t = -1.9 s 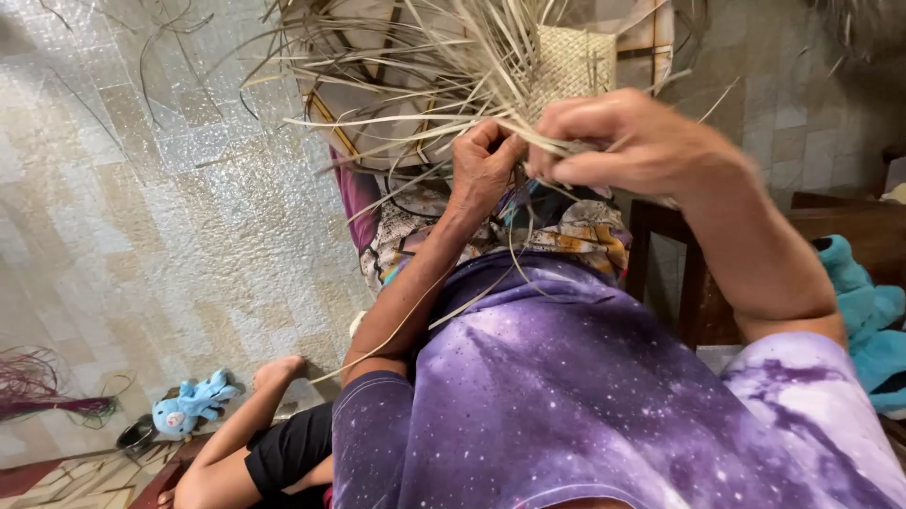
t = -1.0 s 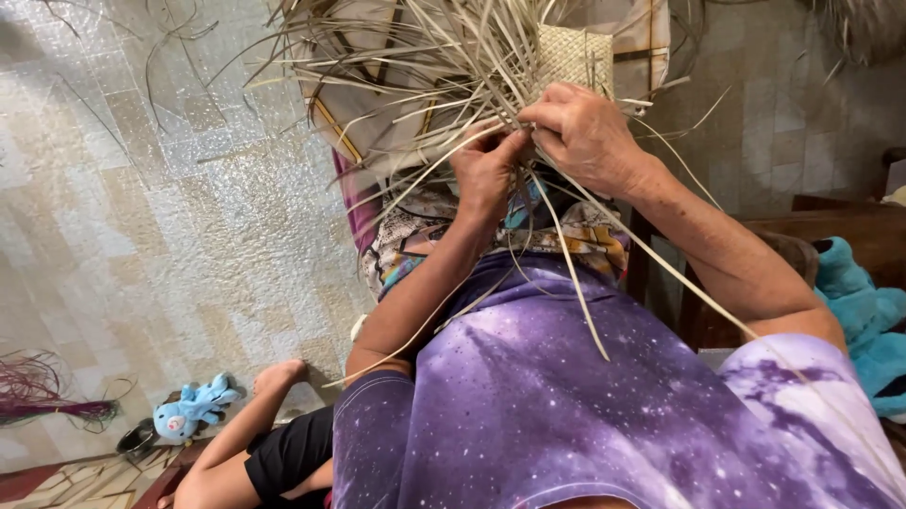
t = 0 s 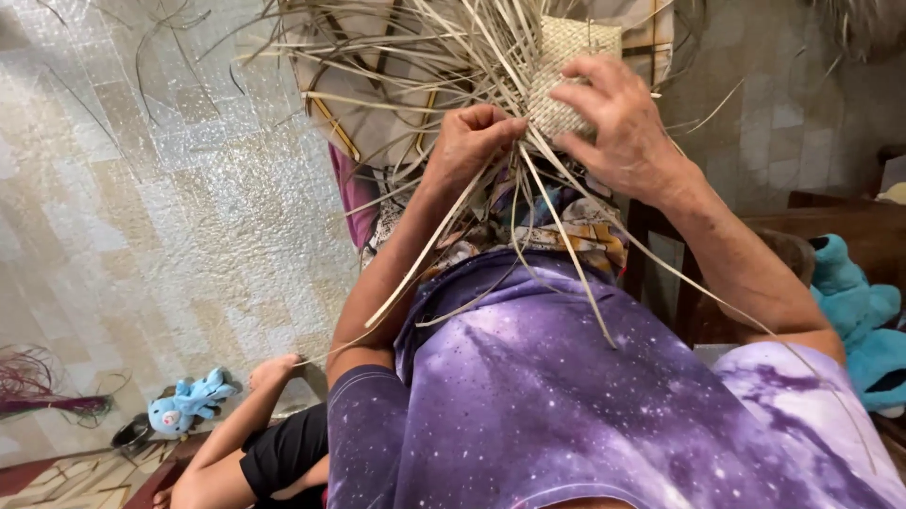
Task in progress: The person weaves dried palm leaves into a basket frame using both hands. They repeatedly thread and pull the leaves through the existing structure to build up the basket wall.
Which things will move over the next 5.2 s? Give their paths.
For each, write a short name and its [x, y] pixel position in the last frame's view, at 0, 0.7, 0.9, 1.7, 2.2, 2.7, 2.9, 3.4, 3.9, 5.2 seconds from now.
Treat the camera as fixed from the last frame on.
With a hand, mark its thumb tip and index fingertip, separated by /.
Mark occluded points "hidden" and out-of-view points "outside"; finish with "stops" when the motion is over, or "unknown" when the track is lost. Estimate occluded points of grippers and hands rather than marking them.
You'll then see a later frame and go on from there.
partly woven palm leaf basket: [563, 76] [559, 84] [563, 80] [565, 77] [568, 83] [571, 85] [571, 84] [571, 87] [573, 84] [581, 89]
left hand: [527, 122]/[516, 141] [513, 151]/[516, 149] [516, 150]/[521, 148] [526, 126]/[512, 136] [518, 135]/[529, 137] [529, 136]/[529, 145] [528, 136]/[529, 145] [530, 142]/[531, 142] [524, 146]/[526, 155] [535, 141]/[541, 144]
right hand: [553, 134]/[553, 93] [546, 170]/[546, 105] [532, 123]/[521, 114] [518, 122]/[519, 125] [524, 147]/[525, 153] [546, 146]/[536, 135] [559, 141]/[532, 133] [537, 140]/[533, 135] [521, 98]/[519, 112] [542, 151]/[544, 145]

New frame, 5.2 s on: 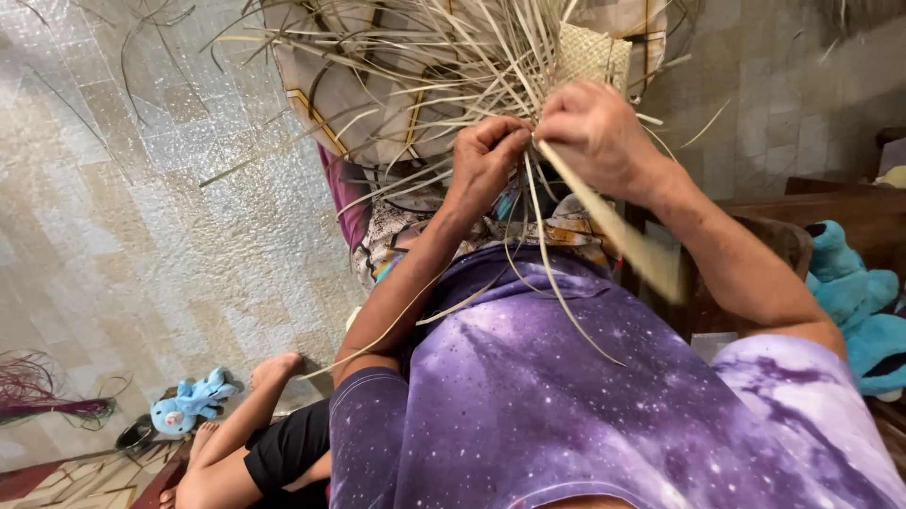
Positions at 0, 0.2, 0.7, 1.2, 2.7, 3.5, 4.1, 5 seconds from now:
left hand: [528, 134]/[535, 137] [537, 139]/[536, 144] [546, 143]/[532, 158] [537, 144]/[537, 148] [522, 119]/[522, 138] [450, 71]/[455, 70] [499, 137]/[508, 133] [528, 126]/[508, 128]
right hand: [536, 145]/[537, 138] [536, 145]/[542, 150] [539, 130]/[540, 135] [523, 98]/[522, 105] [545, 152]/[558, 160] [532, 160]/[553, 168] [526, 153]/[543, 159] [550, 188]/[519, 163]

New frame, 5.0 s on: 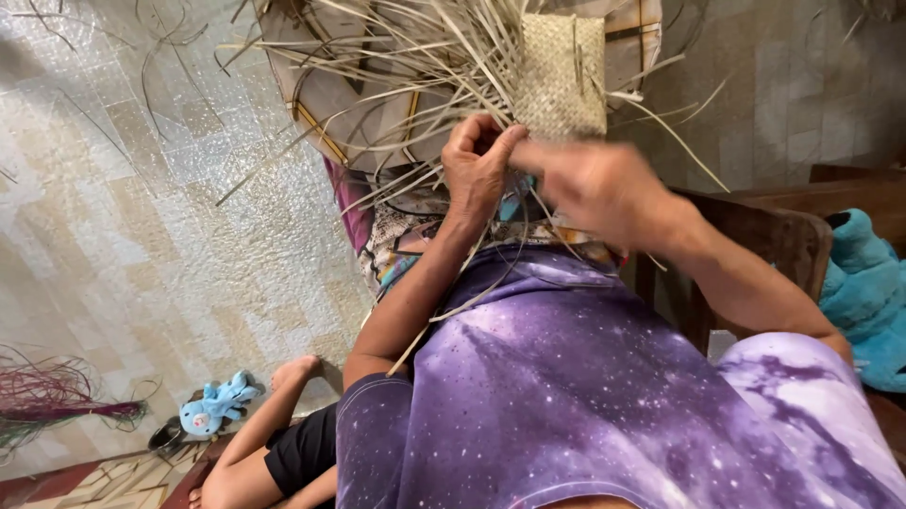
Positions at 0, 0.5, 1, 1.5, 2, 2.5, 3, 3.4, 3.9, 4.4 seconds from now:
left hand: [520, 124]/[501, 127] [522, 130]/[497, 117] [517, 131]/[516, 101] [522, 129]/[524, 113] [524, 136]/[494, 110] [519, 153]/[485, 123] [487, 137]/[492, 133] [483, 152]/[471, 164] [523, 180]/[493, 135] [500, 133]/[484, 156]
right hand: [542, 185]/[509, 162] [552, 122]/[566, 113] [549, 121]/[562, 118] [551, 120]/[564, 116] [546, 128]/[560, 119] [549, 127]/[561, 114] [516, 135]/[506, 115] [512, 128]/[496, 133] [497, 132]/[509, 132] [505, 148]/[498, 148]

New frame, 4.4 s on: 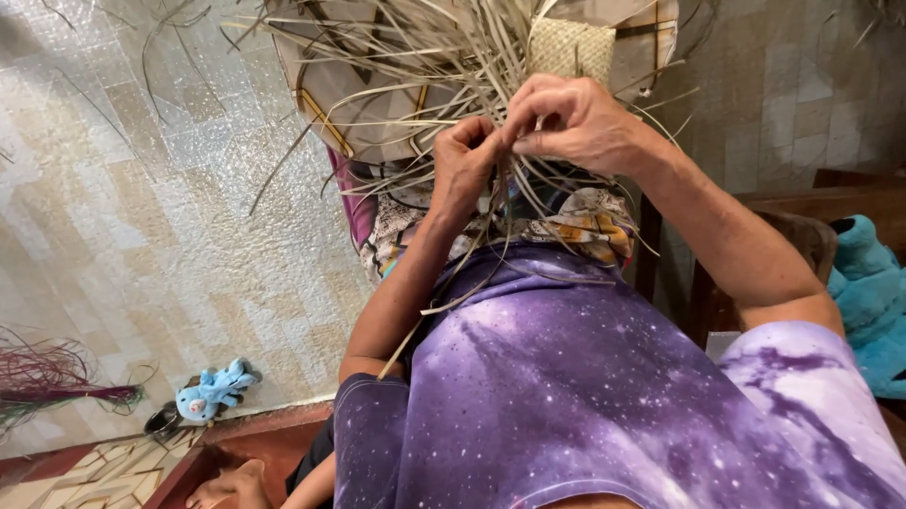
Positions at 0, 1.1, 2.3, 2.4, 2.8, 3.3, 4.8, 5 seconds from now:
partly woven palm leaf basket: [556, 75] [558, 81] [561, 75] [563, 74] [566, 74] [568, 76] [578, 79] [585, 79]
left hand: [510, 130]/[493, 152] [507, 151]/[510, 153] [516, 137]/[504, 136] [513, 136]/[514, 137] [519, 135]/[528, 131] [521, 137]/[525, 132] [535, 143]/[536, 127] [534, 142]/[536, 135]
right hand: [516, 146]/[508, 146] [517, 137]/[513, 132] [503, 123]/[509, 126] [504, 120]/[508, 123] [525, 152]/[528, 149] [529, 135]/[527, 138] [544, 117]/[534, 114] [543, 130]/[544, 127]

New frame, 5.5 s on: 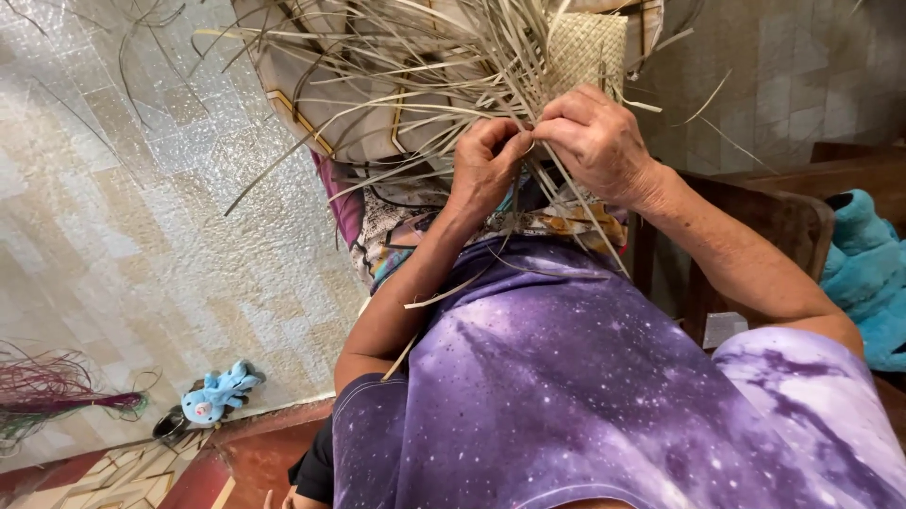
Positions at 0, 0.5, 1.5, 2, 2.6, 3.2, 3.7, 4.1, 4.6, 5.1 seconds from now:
left hand: [530, 136]/[527, 140] [524, 130]/[525, 137] [538, 131]/[523, 156] [521, 122]/[514, 138] [540, 126]/[530, 124] [522, 129]/[526, 129] [500, 99]/[503, 148] [513, 139]/[509, 148] [510, 155]/[514, 158] [518, 148]/[526, 139]
right hand: [534, 126]/[534, 129] [533, 103]/[526, 114] [529, 119]/[526, 109] [556, 153]/[533, 161] [547, 139]/[532, 113] [548, 131]/[541, 134] [529, 135]/[501, 124] [545, 146]/[546, 122] [527, 129]/[519, 118] [516, 121]/[513, 131]

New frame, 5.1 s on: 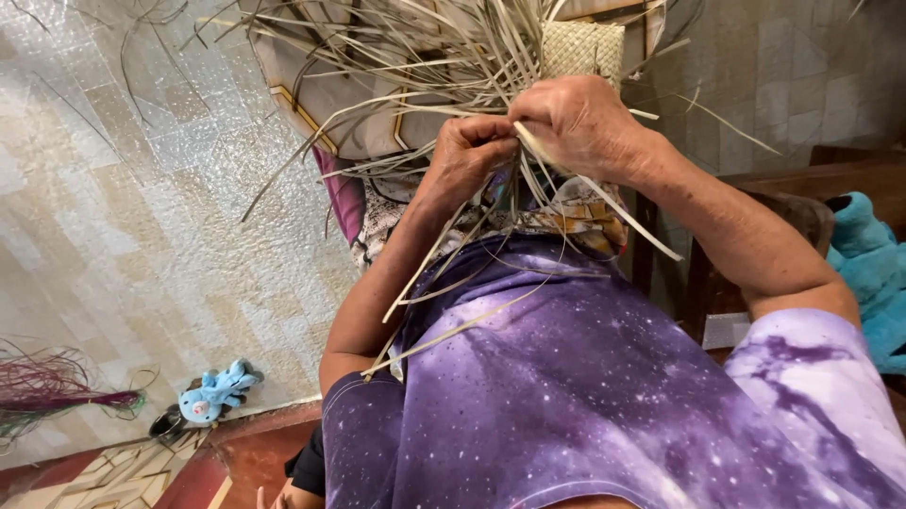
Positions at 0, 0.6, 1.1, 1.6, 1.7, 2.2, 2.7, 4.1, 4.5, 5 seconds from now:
partly woven palm leaf basket: [565, 78] [569, 75] [569, 77] [571, 74] [572, 75] [581, 99] [583, 86] stops
left hand: [520, 146]/[529, 137] [522, 137]/[534, 135] [525, 131]/[526, 136] [531, 138]/[530, 126] [529, 139]/[532, 134] [538, 140]/[538, 143] [530, 130]/[533, 125] [533, 138]/[523, 152] [543, 132]/[537, 154] [544, 132]/[533, 156]
right hand: [519, 119]/[515, 129] [509, 112]/[523, 123] [552, 135]/[518, 134] [523, 118]/[525, 121] [516, 102]/[517, 112] [514, 33]/[511, 68] [528, 98]/[530, 107] [520, 101]/[530, 109] [543, 117]/[545, 120] [534, 126]/[548, 121]

